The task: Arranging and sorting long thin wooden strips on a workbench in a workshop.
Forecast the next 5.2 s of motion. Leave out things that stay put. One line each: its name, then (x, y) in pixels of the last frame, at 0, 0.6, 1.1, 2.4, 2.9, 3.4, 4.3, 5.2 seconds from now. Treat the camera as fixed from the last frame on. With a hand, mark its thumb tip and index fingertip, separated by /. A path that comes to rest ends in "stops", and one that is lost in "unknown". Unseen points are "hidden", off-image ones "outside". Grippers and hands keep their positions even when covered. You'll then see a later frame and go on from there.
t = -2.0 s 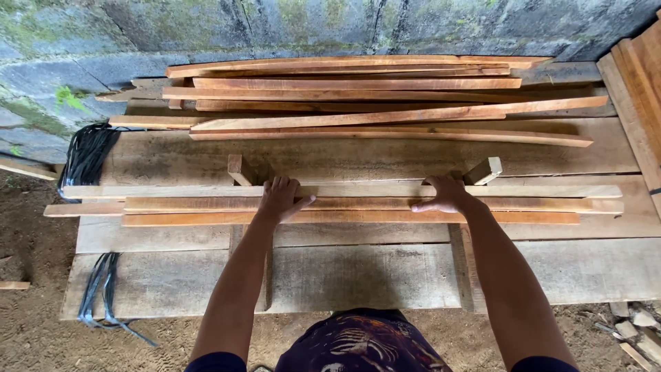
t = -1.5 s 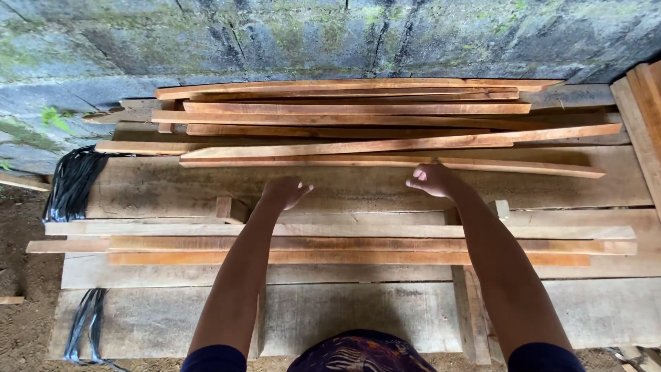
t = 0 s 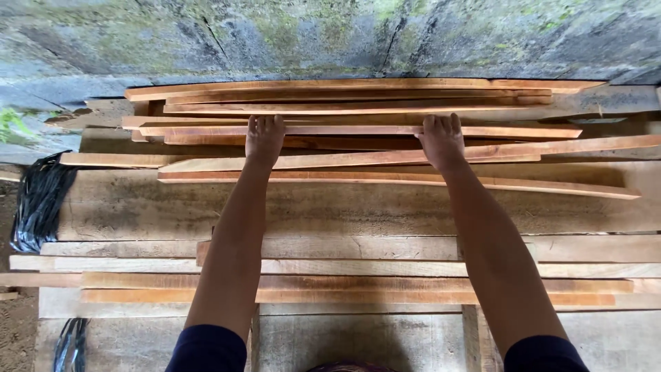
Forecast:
orange-brown wooden strip: (359, 130) (366, 168) (374, 254) (351, 301) (359, 311) (355, 309) (348, 303) (359, 301)
left hand: (279, 126)/(275, 124) (268, 166)/(257, 147) (266, 234)/(258, 218) (271, 284)/(261, 269) (320, 291)/(315, 262) (316, 295)/(318, 251) (291, 292)/(282, 244) (331, 271)/(313, 248)
right hand: (421, 137)/(430, 125) (441, 176)/(457, 156) (441, 240)/(460, 227) (423, 291)/(425, 280) (393, 300)/(401, 267) (391, 300)/(392, 258) (417, 299)/(427, 251) (380, 296)/(383, 249)

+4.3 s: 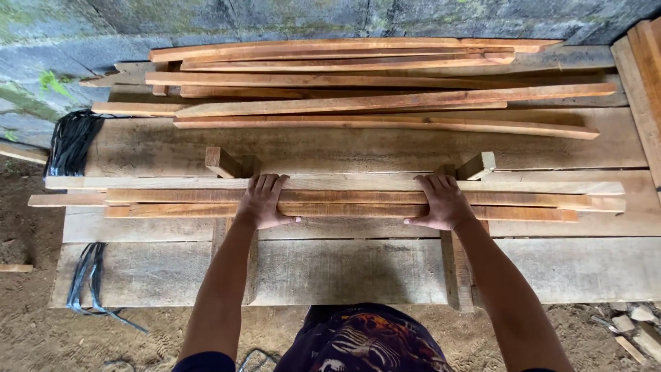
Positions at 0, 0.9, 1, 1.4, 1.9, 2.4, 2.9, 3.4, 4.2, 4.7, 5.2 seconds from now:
orange-brown wooden strip: (347, 64) (347, 64) (347, 64) (347, 64) (347, 64) (347, 64) (347, 64) (354, 76) (362, 102) (369, 164) (355, 211)
left hand: (296, 220)/(287, 176) (332, 198)/(315, 180) (331, 197)/(315, 180) (329, 196)/(315, 180) (315, 144)/(306, 142) (297, 110)/(291, 103) (288, 92)/(284, 76) (287, 92)/(281, 81) (282, 114)/(273, 94) (276, 173)/(267, 155) (280, 217)/(273, 201)
right hand: (409, 222)/(416, 178) (376, 219)/(377, 179) (374, 210)/(377, 178) (383, 181)/(397, 182) (397, 141)/(404, 142) (399, 99)/(403, 100) (403, 80)/(405, 64) (400, 87)/(405, 73) (415, 115)/(428, 96) (421, 170)/(440, 146) (411, 215)/(426, 197)

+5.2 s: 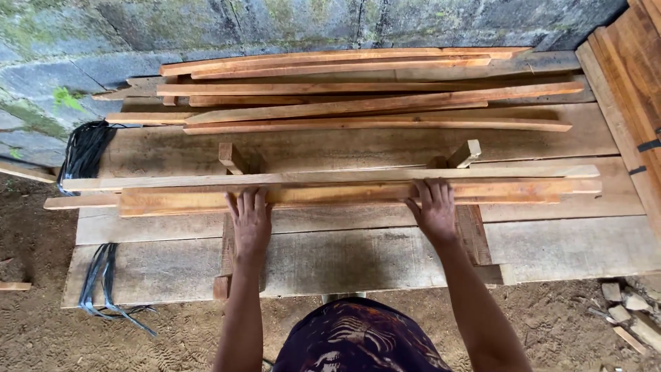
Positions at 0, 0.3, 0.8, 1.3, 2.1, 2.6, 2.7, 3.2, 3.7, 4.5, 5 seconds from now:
orange-brown wooden strip: (346, 193) (343, 219) (346, 221) (347, 219) stops
left hand: (274, 205)/(266, 189) (279, 229)/(272, 212) (281, 235)/(274, 215) (279, 220)/(274, 217) (280, 224)/(276, 220) (299, 222)/(290, 215) (298, 219)/(289, 210) (314, 229)/(308, 187) (313, 230)/(308, 187) (307, 212)/(301, 197) (306, 215)/(298, 197)
right hand: (401, 199)/(414, 180) (392, 226)/(406, 212) (400, 224)/(402, 215) (402, 222)/(405, 215) (406, 220)/(407, 215) (393, 216)/(407, 209) (396, 212)/(410, 202) (381, 225)/(385, 183) (380, 223)/(385, 182) (384, 209)/(391, 192) (379, 212)/(391, 196)

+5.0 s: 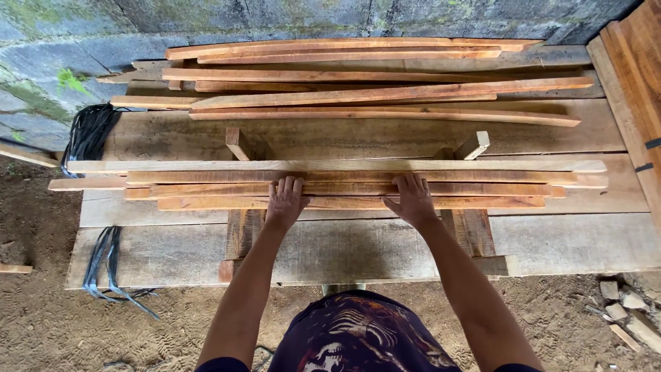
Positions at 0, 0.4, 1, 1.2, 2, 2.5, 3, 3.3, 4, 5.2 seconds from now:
orange-brown wooden strip: (350, 189) (352, 190) (352, 218) (353, 219) (353, 219) (353, 219) (353, 219) (353, 219) (353, 219) (351, 199)
orange-brown wooden strip: (351, 203) (351, 203) (351, 203) (351, 198) (351, 188) stops
left hand: (309, 200)/(301, 182) (307, 200)/(303, 180) (309, 222)/(302, 209) (293, 206)/(290, 190) (289, 193)/(290, 185) (287, 198)/(289, 184) (284, 199)/(287, 184) (310, 199)/(298, 162) (309, 193)/(295, 167) (292, 208)/(289, 199)
right hand: (382, 198)/(394, 182) (384, 200)/(398, 183) (388, 222)/(397, 212) (397, 209)/(405, 193) (406, 190)/(404, 183) (405, 195)/(408, 186) (407, 195)/(411, 187) (395, 197)/(403, 158) (392, 195)/(403, 156) (405, 204)/(413, 200)

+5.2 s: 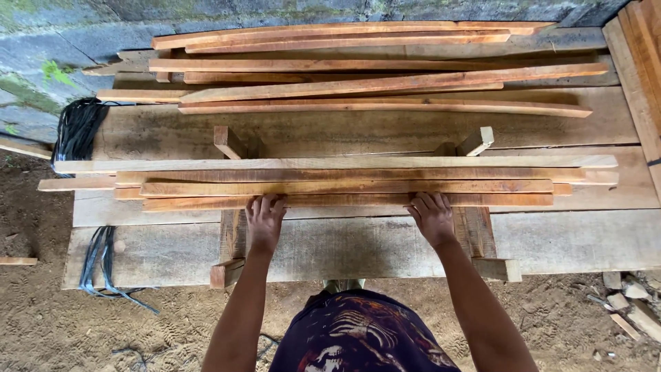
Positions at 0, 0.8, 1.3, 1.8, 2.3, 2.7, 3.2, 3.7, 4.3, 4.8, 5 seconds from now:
long pointed wooden strip: (393, 82) (393, 82) (393, 82) (393, 82) (393, 82) (393, 82) (393, 82) (393, 82) (393, 82) (388, 90) (390, 108)
curved reddish wooden strip: (386, 103) (386, 103) (386, 103) (386, 103) (386, 103) (386, 103) (386, 103) (386, 103) (386, 103) (386, 103) (384, 122)
short dark orange wooden strip: (338, 76) (338, 76) (338, 76) (338, 76) (338, 76) (338, 76) (338, 76) (338, 76) (332, 84) (334, 80) (336, 101)
left hand: (288, 208)/(285, 199) (291, 210)/(291, 160) (312, 186)/(295, 153) (304, 169)/(291, 165) (297, 157)/(291, 165) (291, 125)/(285, 131) (286, 83)/(281, 63) (292, 98)/(283, 73) (284, 99)/(283, 96) (292, 106)/(286, 97) (291, 110)/(280, 123)
right hand: (405, 204)/(412, 199) (408, 212)/(408, 157) (393, 197)/(404, 152) (393, 176)/(394, 163) (390, 152)/(405, 166) (392, 115)/(395, 116) (391, 73)/(397, 57) (382, 83)/(396, 67) (384, 92)/(393, 86) (382, 95)/(395, 90) (384, 95)/(396, 110)

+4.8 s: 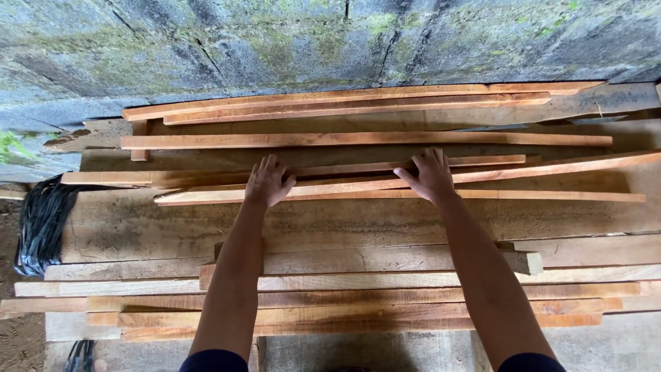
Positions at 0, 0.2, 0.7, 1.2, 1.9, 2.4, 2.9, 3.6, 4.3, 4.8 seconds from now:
reddish wooden strip: (357, 106) (357, 106) (357, 106) (357, 106) (357, 106) (357, 106) (356, 127) (354, 136) (362, 153) (380, 225)
long bowed wooden strip: (364, 93) (364, 93) (364, 93) (364, 93) (362, 93) (367, 127) (364, 157) stops
long pointed wooden strip: (408, 182) (409, 199) (408, 193) stops
curved reddish wooden strip: (401, 193) (401, 211) (400, 204) stops
short dark orange wooden strip: (343, 168) (344, 188) stops
left hand: (293, 180)/(286, 168) (291, 181)/(279, 191) (293, 175)/(280, 145) (294, 130)/(276, 94) (299, 133)/(281, 100) (296, 139)/(282, 116) (281, 140)/(273, 133) (281, 146)/(275, 126) (280, 161)/(271, 141) (301, 225)/(279, 206)
right hand: (398, 171)/(413, 164) (400, 169)/(414, 185) (402, 169)/(411, 140) (408, 121)/(427, 82) (407, 122)/(424, 85) (398, 140)/(418, 116) (405, 152)/(419, 133) (408, 143)/(418, 123) (420, 157)/(434, 137) (449, 230)/(463, 211)

